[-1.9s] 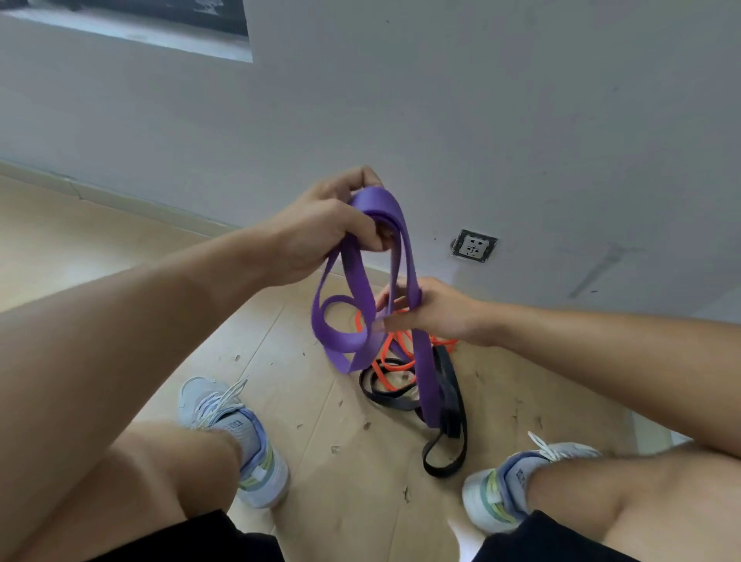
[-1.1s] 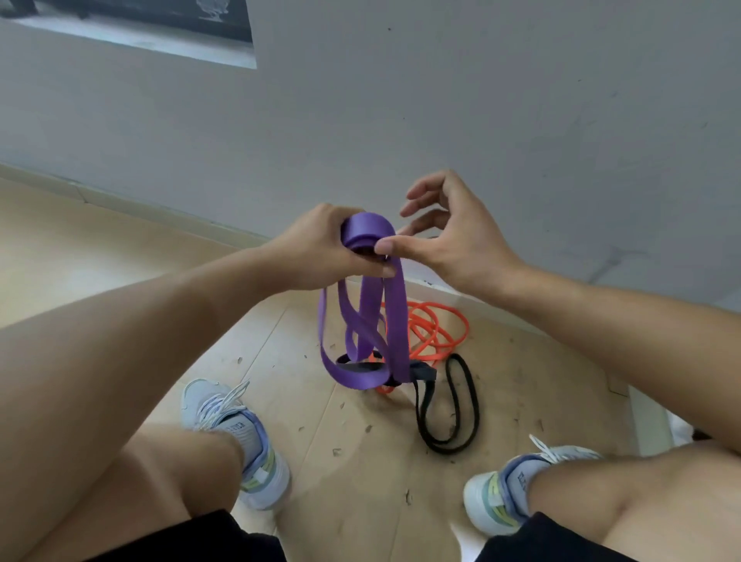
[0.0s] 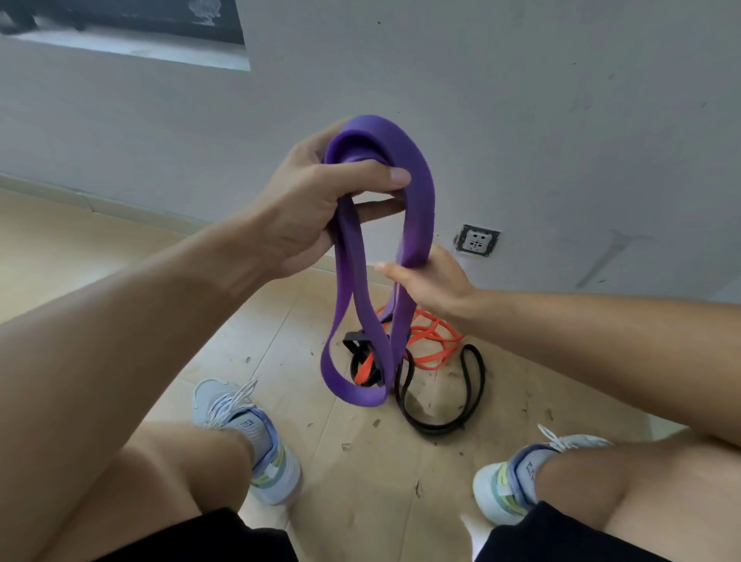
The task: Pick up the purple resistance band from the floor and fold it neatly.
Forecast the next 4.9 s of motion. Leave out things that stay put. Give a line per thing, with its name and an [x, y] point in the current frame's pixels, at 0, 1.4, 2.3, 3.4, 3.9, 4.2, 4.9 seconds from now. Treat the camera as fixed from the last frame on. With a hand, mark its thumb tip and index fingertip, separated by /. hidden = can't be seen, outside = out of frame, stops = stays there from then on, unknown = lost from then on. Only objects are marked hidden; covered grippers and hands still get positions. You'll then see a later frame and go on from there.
purple resistance band: [377, 249] [382, 299] [367, 306] [302, 373] [316, 374] [307, 373] [355, 318]
black resistance band: [419, 382] [419, 382] [419, 382] [390, 397] [409, 362] [452, 318] [467, 380]
orange resistance band: [421, 341] [421, 341] [421, 341] [421, 341] [394, 341] [426, 326] [455, 367]
left hand: [401, 183]/[398, 159] [379, 315]/[377, 289] [359, 265]/[374, 252] [290, 355]/[307, 326] [295, 359]/[315, 331] [303, 345]/[319, 315] [371, 234]/[382, 178]
right hand: [379, 266]/[400, 266] [423, 306]/[418, 294] [396, 278]/[371, 288] [369, 412]/[370, 404] [411, 338]/[400, 339] [465, 282]/[474, 281] [353, 284]/[370, 279]

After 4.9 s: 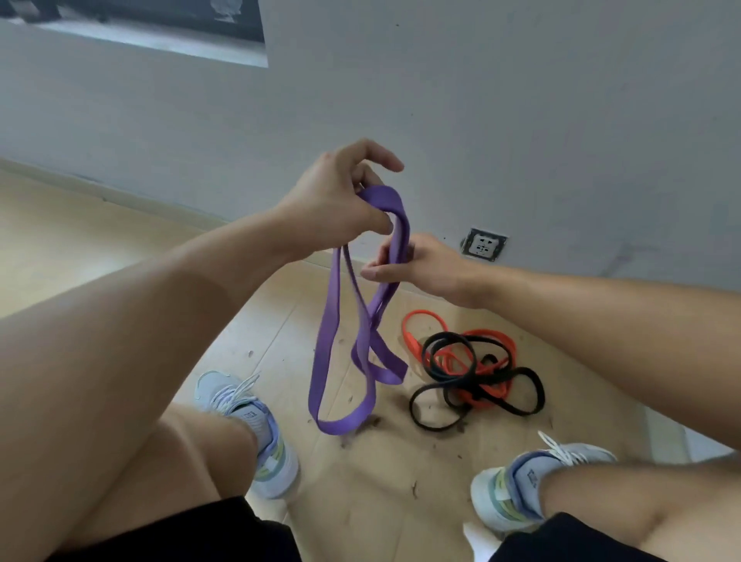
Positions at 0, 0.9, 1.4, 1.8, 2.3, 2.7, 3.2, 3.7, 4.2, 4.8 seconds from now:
purple resistance band: [364, 313] [380, 310] [364, 300] [367, 305] [362, 297] [386, 298] [365, 315] [359, 297] [363, 316] [358, 305]
left hand: [384, 230]/[397, 176] [377, 231]/[420, 165] [376, 234]/[436, 162] [376, 227]/[447, 157] [321, 207]/[337, 153] [308, 278]/[330, 205] [380, 319]/[377, 258] [378, 279]/[368, 269] [374, 301]/[360, 269] [378, 291]/[343, 262]
right hand: [363, 279]/[380, 276] [355, 302]/[367, 285] [342, 324]/[346, 268] [322, 323]/[337, 286] [359, 327]/[371, 308] [370, 307]/[383, 269] [369, 317]/[386, 266] [373, 325]/[376, 294] [370, 322]/[367, 309] [386, 304]/[373, 288]

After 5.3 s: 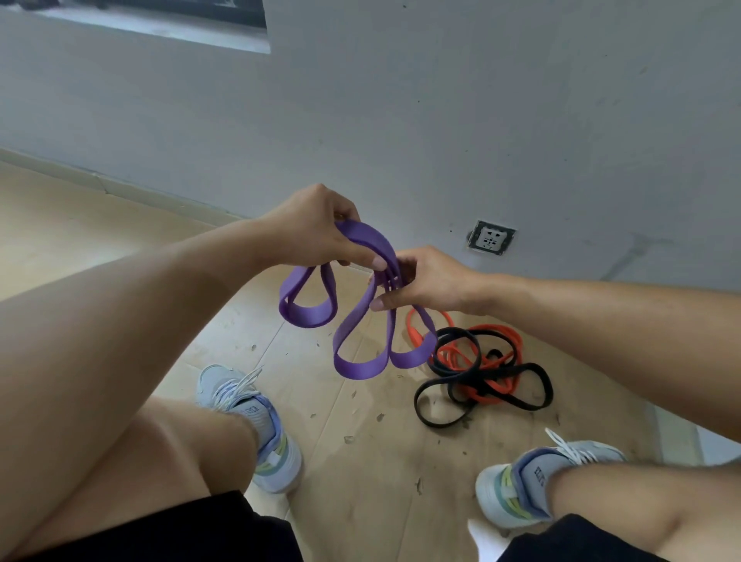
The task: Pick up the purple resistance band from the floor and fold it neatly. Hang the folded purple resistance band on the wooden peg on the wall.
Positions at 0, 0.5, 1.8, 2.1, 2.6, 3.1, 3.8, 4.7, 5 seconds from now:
purple resistance band: [361, 290] [360, 277] [446, 200] [515, 158] outside outside hidden hidden hidden
left hand: [387, 261]/[360, 243] [359, 268]/[350, 241] [403, 126]/[411, 109] [476, 32]/[472, 20] outside unknown
right hand: [371, 306]/[379, 288] [381, 279]/[383, 252] [462, 131]/[462, 109] [543, 56]/[547, 27] outside unknown

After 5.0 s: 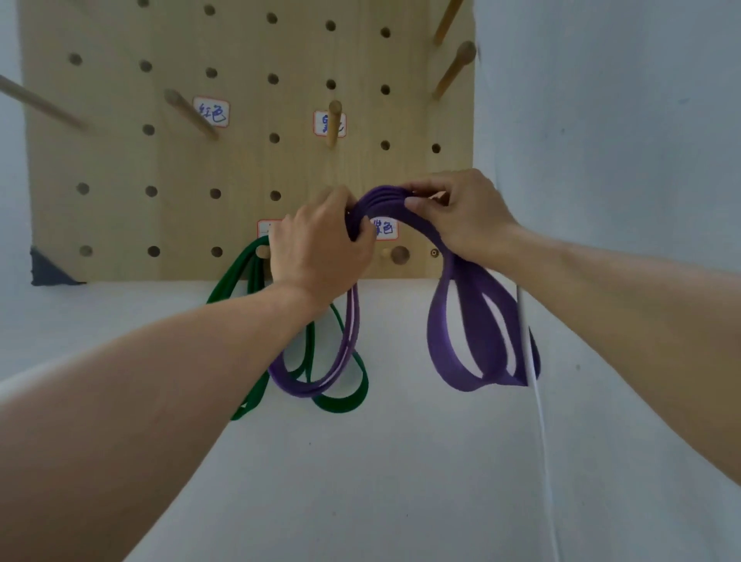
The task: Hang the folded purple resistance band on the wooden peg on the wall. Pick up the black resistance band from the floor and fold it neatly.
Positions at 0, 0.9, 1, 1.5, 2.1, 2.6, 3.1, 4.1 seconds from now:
purple resistance band: [405, 284] [395, 326] [393, 326] [388, 326] [390, 323] [388, 327] [395, 329] [387, 376]
left hand: [363, 212]/[353, 214] [368, 275]/[370, 266] [373, 280]/[369, 263] [374, 299]/[350, 300] [352, 283]/[348, 263] [354, 278]/[371, 236] [369, 316]/[375, 254] outside
right hand: [411, 196]/[397, 187] [399, 261]/[396, 241] [401, 272]/[397, 238] [413, 274]/[402, 239] [403, 268]/[403, 246] [401, 257]/[399, 253] [404, 276]/[401, 264] outside

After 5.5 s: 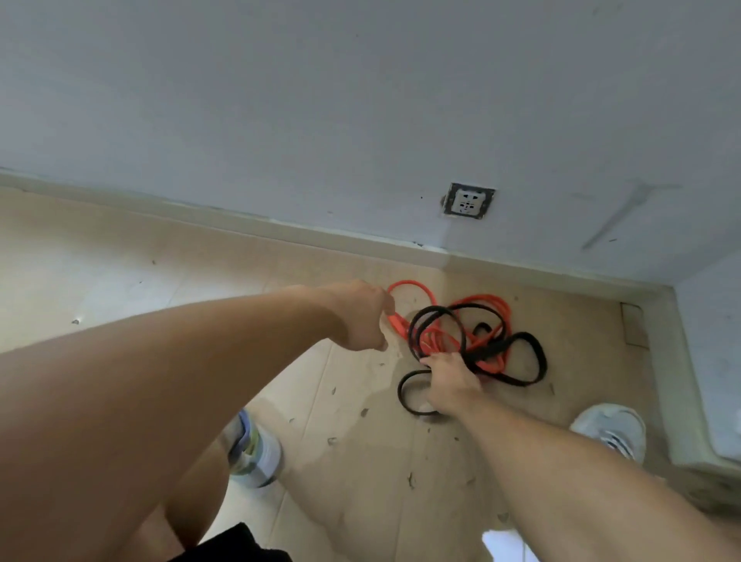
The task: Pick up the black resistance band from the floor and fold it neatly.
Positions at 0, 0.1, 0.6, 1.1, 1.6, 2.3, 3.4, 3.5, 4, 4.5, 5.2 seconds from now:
black resistance band: [469, 355] [469, 355] [454, 359] [443, 345] [460, 297] [396, 272] [409, 376] [406, 374] [420, 331] [430, 336] [425, 368]
left hand: [390, 339]/[394, 303] [395, 350]/[399, 319] [391, 365]/[392, 336] [353, 345]/[353, 311] [343, 333]/[346, 290] [360, 214]/[372, 231] [401, 263]/[413, 218] [408, 251]/[415, 210] [322, 155]/[308, 121] [270, 227]/[286, 221] [392, 351]/[382, 327]
right hand: [435, 387]/[422, 359] [432, 397]/[419, 368] [416, 383]/[405, 364] [412, 329]/[400, 317] [460, 222]/[469, 216] [423, 147]/[439, 182] [365, 329]/[360, 297] [355, 335]/[349, 305] [412, 338]/[431, 329] [405, 283]/[409, 249] [407, 323]/[412, 300]

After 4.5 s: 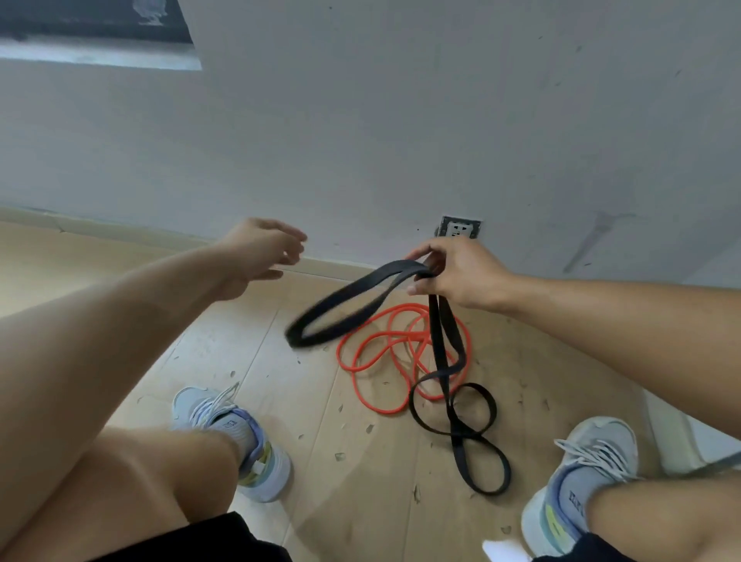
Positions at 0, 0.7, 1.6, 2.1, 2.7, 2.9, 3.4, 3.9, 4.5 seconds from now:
black resistance band: [428, 342] [424, 367] [416, 368] [407, 324] [388, 298] [390, 296] [406, 324] [378, 306] [376, 310]
left hand: [295, 248]/[307, 244] [395, 344]/[387, 327] [395, 310]/[395, 316] [370, 208]/[362, 218] [363, 311]/[335, 303] [365, 328]/[345, 319] [402, 278]/[388, 275] [382, 216]/[375, 223] [399, 230]/[379, 231]
right hand: [405, 293]/[407, 265] [408, 324]/[411, 305] [391, 292]/[403, 297] [390, 347]/[411, 350] [397, 256]/[390, 271] [390, 236]/[386, 253] [398, 307]/[406, 285] [390, 279]/[387, 256] [375, 281]/[378, 258]

